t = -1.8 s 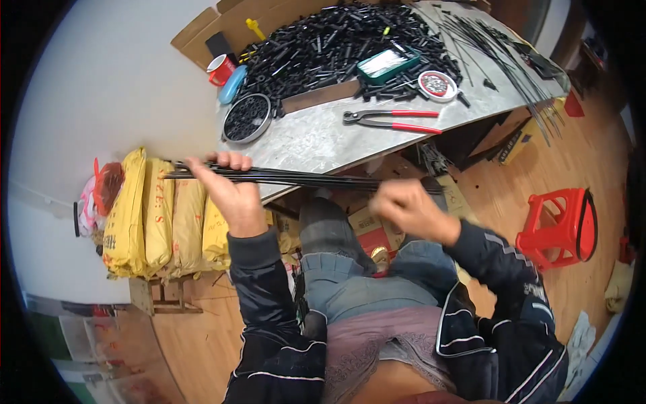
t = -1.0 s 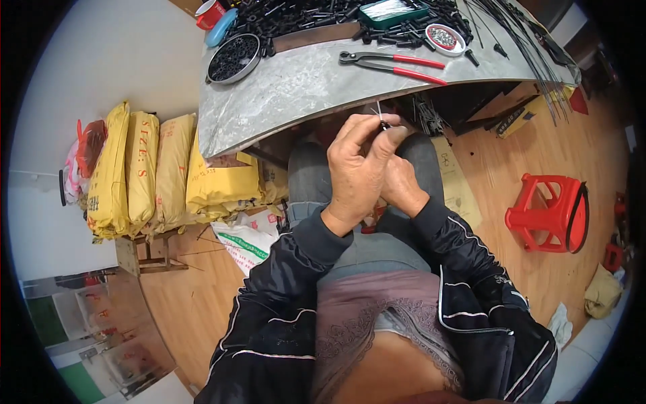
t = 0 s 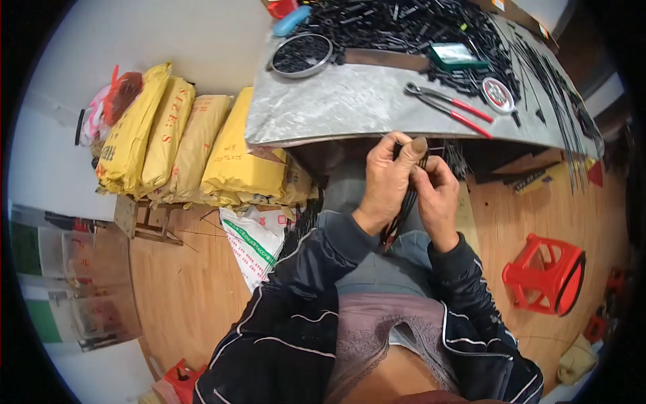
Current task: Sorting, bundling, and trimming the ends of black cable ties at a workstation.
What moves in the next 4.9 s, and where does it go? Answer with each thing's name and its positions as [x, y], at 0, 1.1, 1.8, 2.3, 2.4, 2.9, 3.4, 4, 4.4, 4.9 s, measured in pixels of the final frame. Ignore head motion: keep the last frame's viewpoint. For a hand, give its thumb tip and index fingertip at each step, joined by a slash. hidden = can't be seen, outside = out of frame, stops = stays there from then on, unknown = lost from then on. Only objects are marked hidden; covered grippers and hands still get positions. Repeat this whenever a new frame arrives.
bundle of thin black rods: [407, 202] [388, 173] [402, 182] [403, 184] [403, 183] [405, 184] stops
small black plastic cap: hidden hidden [399, 126] [399, 125] [400, 125] [401, 125] [404, 124] [408, 123] [410, 126] [412, 126]
left hand: [422, 143]/[415, 155] [305, 45]/[303, 42] [389, 118]/[399, 114] [390, 118]/[402, 117] [389, 118]/[399, 116] [397, 113]/[402, 115] [401, 112]/[403, 115] [413, 130]/[409, 117] [414, 137]/[413, 122] [409, 131]/[411, 116]
right hand: [413, 167]/[414, 173] [388, 157]/[389, 157] [397, 163]/[395, 167] [397, 161]/[397, 168] [398, 161]/[398, 168] [398, 159]/[398, 165] [399, 159]/[398, 166] [409, 153]/[402, 162] [406, 154]/[404, 157] [403, 156]/[405, 168]

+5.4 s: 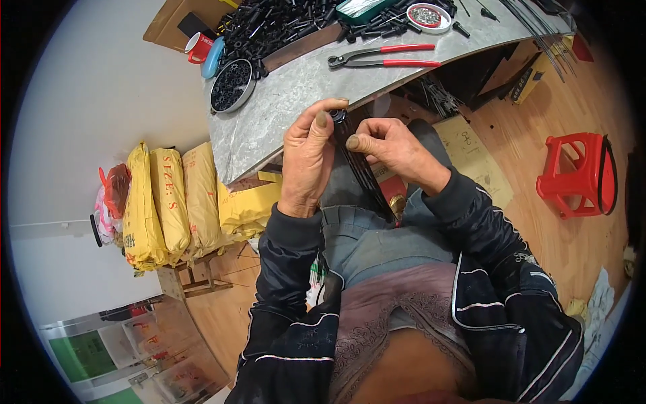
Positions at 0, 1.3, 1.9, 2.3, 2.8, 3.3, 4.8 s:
bundle of thin black rods: [361, 168] [356, 173] [351, 180] [352, 183] [350, 179] [348, 174] [339, 198]
small black plastic cap: [337, 116] [317, 119] [310, 130] [316, 135] [316, 130] [310, 122] [298, 167]
left hand: [322, 115]/[341, 104] [330, 121]/[320, 118] [322, 126]/[316, 124] [334, 143]/[337, 134] [319, 137]/[344, 137] [295, 122]/[339, 129] [273, 157]/[305, 166]
right hand: [348, 145]/[359, 152] [346, 146]/[352, 145] [341, 150]/[349, 158] [345, 154]/[353, 165] [343, 154]/[345, 157] [358, 145]/[361, 147] [372, 72]/[384, 60]

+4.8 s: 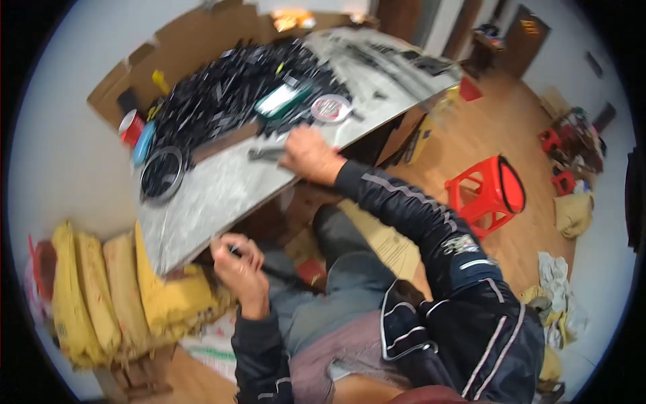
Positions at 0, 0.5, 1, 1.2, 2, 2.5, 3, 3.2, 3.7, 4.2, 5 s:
red-handled pincers: [291, 156] [305, 202] [300, 203] [309, 247] [299, 240] [301, 246] [302, 249] [302, 246] [303, 261] [319, 135] [319, 98]
small black plastic cap: [233, 249] [250, 233] [250, 233] [253, 232] [239, 239] [239, 238] [240, 242] [245, 241] [245, 244] [234, 246] [237, 243]
left hand: [211, 241]/[238, 248] [229, 223]/[258, 225] [228, 221]/[259, 226] [228, 218]/[260, 224] [212, 230]/[250, 231] [211, 230]/[248, 229] [213, 232]/[252, 235] [218, 229]/[257, 236] [220, 230]/[259, 240] [212, 235]/[245, 238] [217, 230]/[246, 235]
right hand: [283, 162]/[293, 151] [313, 205]/[313, 189] [316, 200]/[312, 198] [320, 260]/[312, 249] [307, 246]/[305, 242] [315, 258]/[313, 258] [308, 262]/[308, 263] [310, 259]/[308, 267] [300, 269]/[321, 286] [327, 138]/[325, 133] [325, 104]/[331, 100]

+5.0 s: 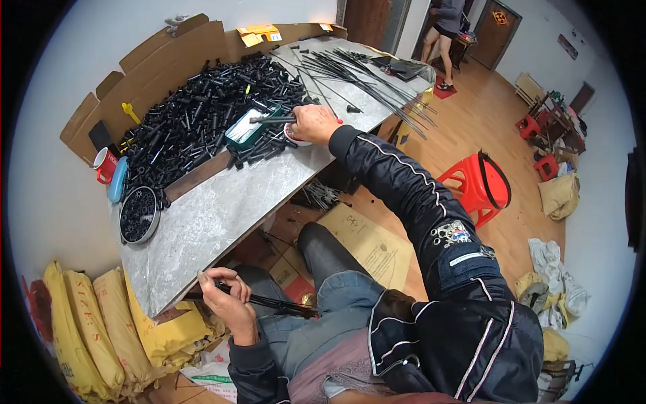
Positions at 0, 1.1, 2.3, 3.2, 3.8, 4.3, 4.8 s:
bundle of thin black rods: [268, 302] [286, 308] [284, 312] [275, 302] [294, 300] [282, 306] [278, 306]
red-handled pincers: [289, 119] [256, 239] [249, 245] [272, 241] [278, 233] [265, 241] [268, 246]
small black plastic cap: [221, 286] [244, 288] [248, 293] [253, 272] [261, 277] [257, 276] [253, 275]
left hand: [199, 275]/[229, 277] [234, 292]/[242, 258] [228, 299]/[233, 259] [239, 276]/[253, 246] [251, 280]/[261, 251] [243, 286]/[250, 253] [235, 279]/[251, 251]
right hand: [294, 126]/[300, 121] [242, 255]/[244, 269] [242, 259]/[240, 269] [263, 266]/[262, 270] [265, 249]/[264, 258] [257, 253]/[256, 253] [260, 267]/[259, 271]

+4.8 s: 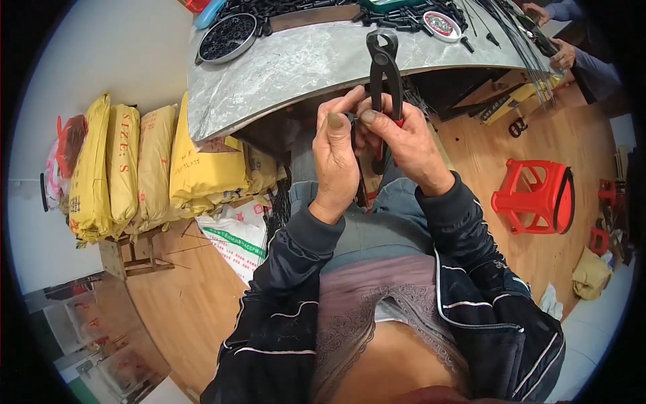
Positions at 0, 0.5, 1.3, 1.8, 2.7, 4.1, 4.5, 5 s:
bundle of thin black rods: [360, 167] [360, 168] [344, 165] [343, 164] [344, 165] [285, 216] hidden hidden
red-handled pincers: [386, 96] [387, 97] [378, 110] [399, 160] [407, 145] [359, 30] [368, 30] [351, 42]
small black plastic cap: [351, 119] [351, 119] [328, 122] [329, 115] [334, 112] hidden hidden hidden
left hand: [333, 111]/[359, 96] [334, 111]/[359, 95] [303, 94]/[351, 105] [303, 85]/[355, 116] [310, 84]/[353, 116] [252, 175]/[246, 178] [242, 224]/[245, 227] [199, 197]/[186, 181]
right hand: [366, 112]/[359, 119] [366, 114]/[358, 118] [372, 139]/[353, 125] [396, 180]/[376, 169] [398, 163]/[400, 164] [364, 34]/[361, 16] [378, 30]/[371, 20] [365, 47]/[360, 35]

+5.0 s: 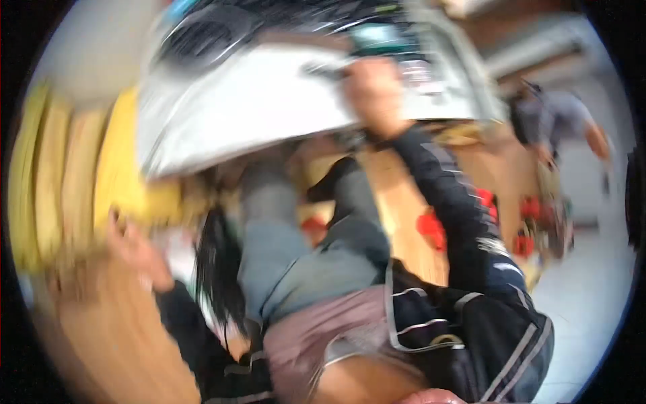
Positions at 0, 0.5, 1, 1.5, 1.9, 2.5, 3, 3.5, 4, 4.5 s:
red-handled pincers: [348, 73] [373, 82] stops
few thin black hinged rods: hidden [473, 61] [473, 61] [473, 52] [469, 56] [540, 60] [568, 119] [560, 144] hidden [604, 197]
left hand: [148, 226]/[131, 204] [282, 85]/[277, 61] [269, 88]/[261, 66] [258, 91]/[253, 69] [264, 92]/[257, 70] [268, 90]/[264, 73] [452, 122]/[448, 127] [497, 138]/[491, 143] [512, 2]/[508, 10] [495, 149]/[478, 154]
right hand: [360, 82]/[361, 69] [438, 74]/[444, 65] [487, 93]/[501, 103] [447, 52]/[447, 54] [450, 55]/[452, 56] [511, 63]/[506, 70] [503, 146]/[498, 147] [474, 177]/[473, 176] [509, 179]/[514, 171] [545, 165]/[558, 159]

